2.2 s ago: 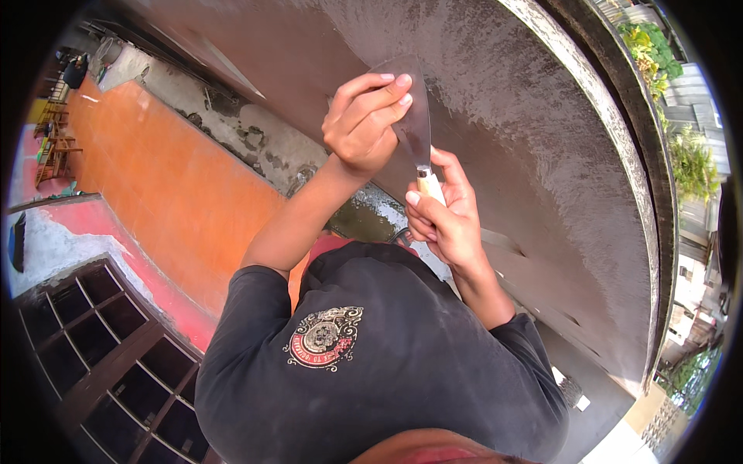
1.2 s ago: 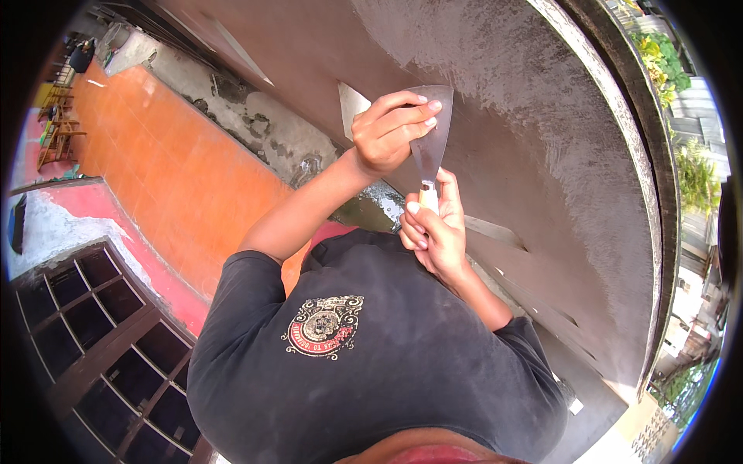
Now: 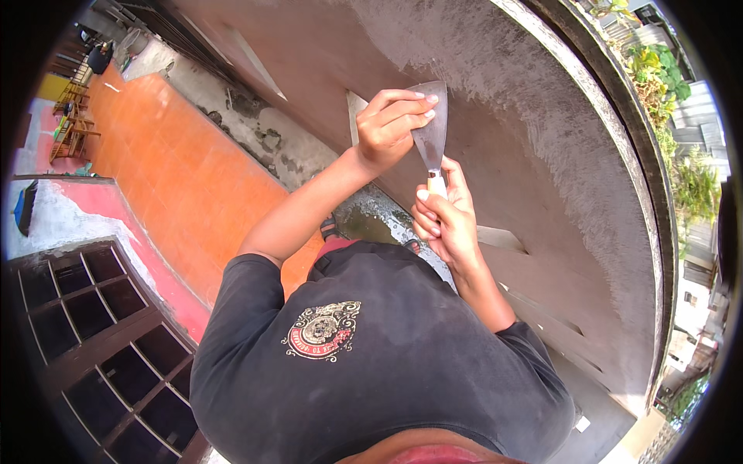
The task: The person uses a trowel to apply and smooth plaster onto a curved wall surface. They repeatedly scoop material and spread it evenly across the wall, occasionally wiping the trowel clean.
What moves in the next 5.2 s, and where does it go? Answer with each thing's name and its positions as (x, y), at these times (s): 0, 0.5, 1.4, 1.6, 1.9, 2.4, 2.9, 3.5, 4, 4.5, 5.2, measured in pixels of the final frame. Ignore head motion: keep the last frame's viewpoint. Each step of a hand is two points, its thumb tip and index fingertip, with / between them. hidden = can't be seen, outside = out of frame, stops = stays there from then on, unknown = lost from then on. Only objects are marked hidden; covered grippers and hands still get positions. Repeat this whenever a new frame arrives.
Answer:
metal putty knife with wooden handle: (432, 147) (422, 115) (507, 151) (441, 91) (465, 128) (422, 145) (428, 134) (432, 151) (436, 160) (436, 156) (429, 146)
left hand: (423, 106)/(425, 108) (410, 83)/(415, 82) (390, 184)/(399, 182) (400, 186)/(412, 183) (394, 176)/(406, 176) (405, 95)/(437, 97) (414, 81)/(426, 101) (417, 98)/(437, 123) (424, 117)/(428, 116) (428, 92)/(430, 110) (423, 90)/(430, 100)
right hand: (414, 185)/(422, 146) (418, 167)/(421, 126) (513, 191)/(506, 153) (457, 135)/(451, 111) (480, 173)/(472, 141) (435, 172)/(424, 158) (440, 163)/(430, 159) (433, 181)/(427, 170) (431, 198)/(439, 168) (445, 175)/(440, 159) (438, 176)/(434, 160)

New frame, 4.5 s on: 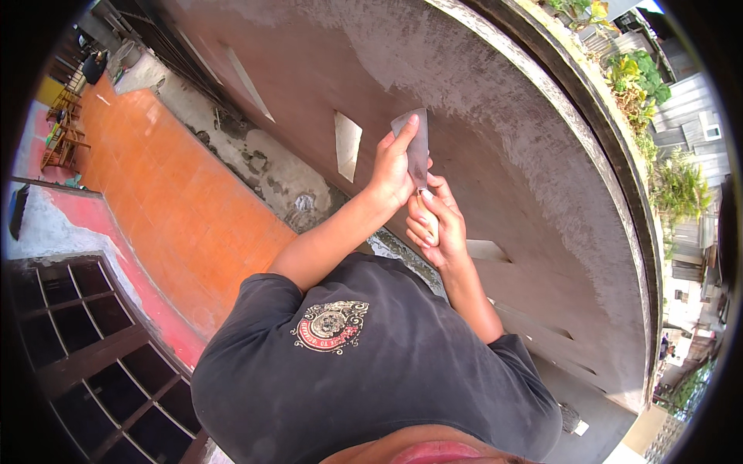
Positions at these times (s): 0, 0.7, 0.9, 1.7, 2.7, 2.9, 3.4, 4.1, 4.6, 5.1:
metal putty knife with wooden handle: (419, 171) (412, 161) (416, 161) (418, 165) (397, 150) (401, 156) (406, 159) (408, 156) (385, 123) (401, 190)
left hand: (410, 111)/(412, 128) (406, 109)/(413, 119) (409, 106)/(412, 122) (407, 100)/(412, 113) (391, 98)/(395, 114) (388, 100)/(393, 114) (398, 96)/(403, 111) (388, 101)/(399, 114) (370, 142)/(384, 154) (387, 192)/(409, 178)
right hand: (428, 187)/(423, 173) (421, 189)/(417, 175) (423, 187)/(417, 171) (422, 182)/(415, 165) (406, 177)/(403, 164) (405, 178)/(400, 166) (405, 175)/(402, 163) (419, 182)/(412, 163) (400, 145)/(392, 135) (427, 209)/(413, 193)

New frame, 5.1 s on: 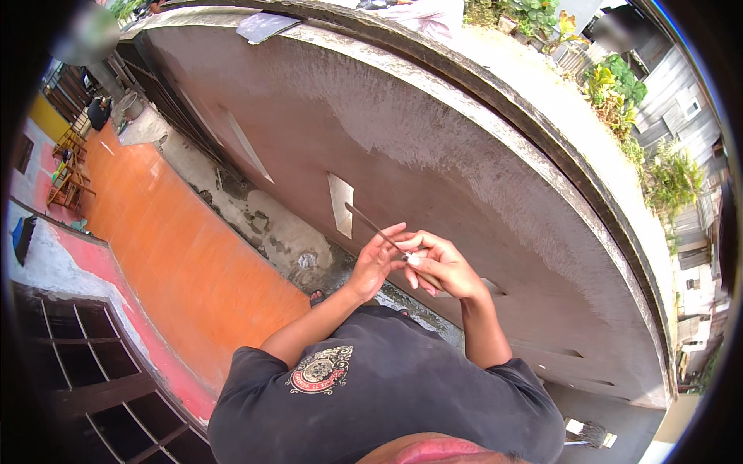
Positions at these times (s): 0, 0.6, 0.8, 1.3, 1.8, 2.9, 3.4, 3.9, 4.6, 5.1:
metal putty knife with wooden handle: (389, 240) (321, 244) (331, 251) (360, 263) (344, 252) (300, 256) (285, 220) (364, 264) (395, 283) (375, 268)
left hand: (378, 244)/(398, 229) (321, 244)/(330, 245) (334, 252)/(339, 249) (367, 268)/(369, 263) (353, 256)/(353, 252) (304, 259)/(307, 255) (288, 227)/(292, 226) (369, 270)/(371, 269) (398, 294)/(409, 288) (369, 290)/(373, 285)
right hand: (414, 254)/(400, 242) (402, 305)/(367, 238) (483, 459)/(398, 463) (379, 463)/outside outside (473, 382)/(434, 396) (348, 321)/(341, 311) (368, 338)/(367, 338) (407, 319)/(399, 309) (355, 298)/(356, 270)

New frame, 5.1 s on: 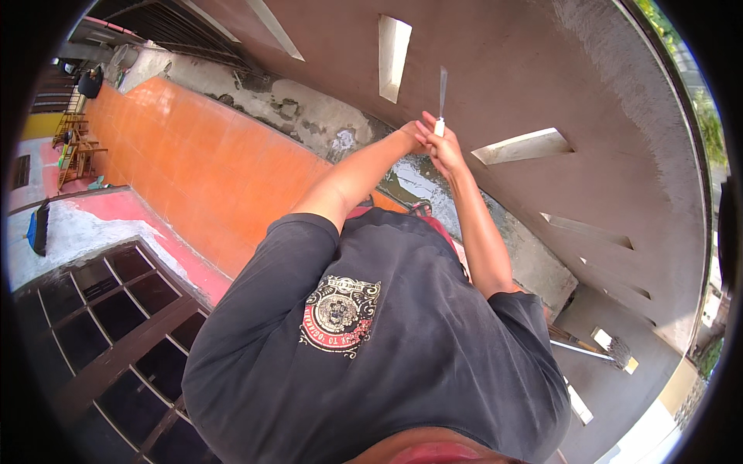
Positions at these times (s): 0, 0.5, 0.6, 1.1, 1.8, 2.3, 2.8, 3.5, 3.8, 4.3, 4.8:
metal putty knife with wooden handle: (441, 109) (419, 106) (427, 117) (431, 157) (488, 175) (515, 122) (492, 65) (485, 52) (469, 45) (467, 47) (459, 42)
left hand: (425, 148)/(428, 144) (415, 174)/(420, 165) (425, 207)/(433, 197) (445, 147)/(438, 132) (460, 186)/(466, 178) (430, 165)/(431, 156) (480, 41)/(501, 47) (456, 5)/(469, 34) (452, 1)/(456, 25) outside/(451, 25) (446, 2)/(448, 25)
right hand: (423, 141)/(418, 114) (410, 139)/(407, 116) (433, 143)/(427, 132) (440, 169)/(437, 170) (497, 194)/(495, 190) (526, 148)/(519, 135) (516, 91)/(498, 68) (494, 67)/(484, 54) (478, 71)/(470, 56) (468, 64)/(462, 53) (468, 66)/(461, 54)

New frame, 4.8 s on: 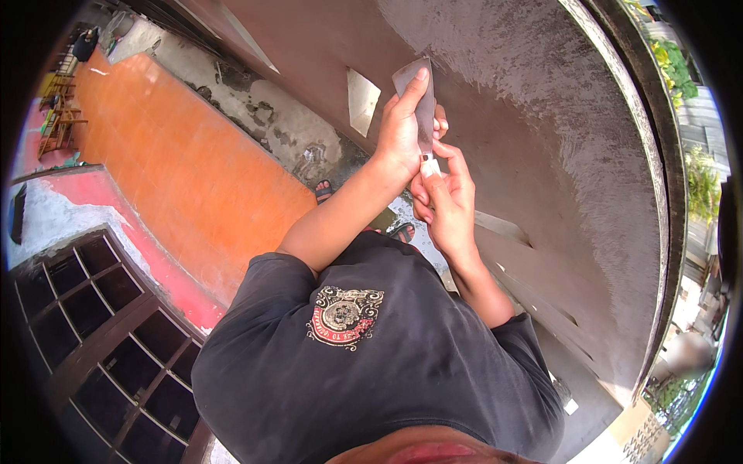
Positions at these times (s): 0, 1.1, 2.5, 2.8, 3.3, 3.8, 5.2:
metal putty knife with wooden handle: (426, 135) (423, 132) (414, 108) (462, 134) (483, 185) (467, 160) (419, 120)
left hand: (425, 75)/(420, 106) (416, 67)/(419, 95) (343, 114)/(357, 114) (345, 98)/(356, 84) (410, 95)/(381, 58) (460, 139)/(457, 120) (410, 93)/(415, 81)
right hand: (426, 172)/(425, 149) (422, 162)/(419, 139) (425, 144)/(421, 118) (470, 178)/(463, 144) (485, 225)/(484, 189) (476, 197)/(471, 160) (429, 159)/(423, 129)

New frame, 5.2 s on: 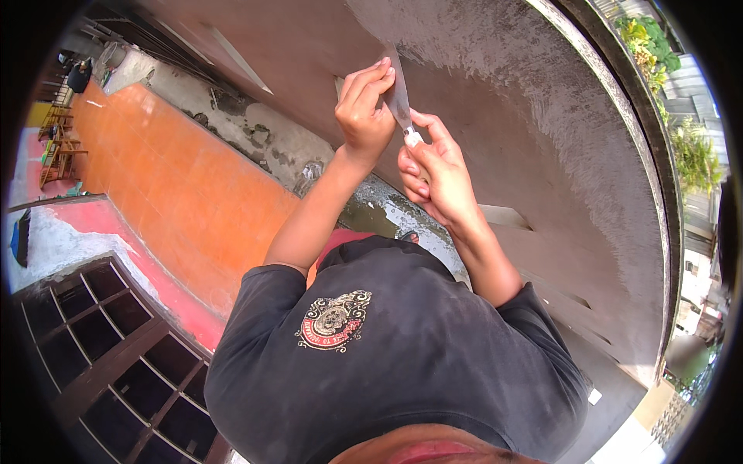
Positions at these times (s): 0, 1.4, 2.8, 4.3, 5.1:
metal putty knife with wooden handle: (403, 113) (419, 130) (427, 129) (371, 195) (341, 213)
left hand: (393, 91)/(395, 78) (401, 94)/(403, 85) (405, 104)/(416, 89) (345, 261)/(382, 230) (351, 223)/(391, 204)
right hand: (416, 145)/(408, 120) (424, 149)/(415, 126) (439, 156)/(428, 129) (378, 227)/(378, 205) (367, 229)/(364, 206)

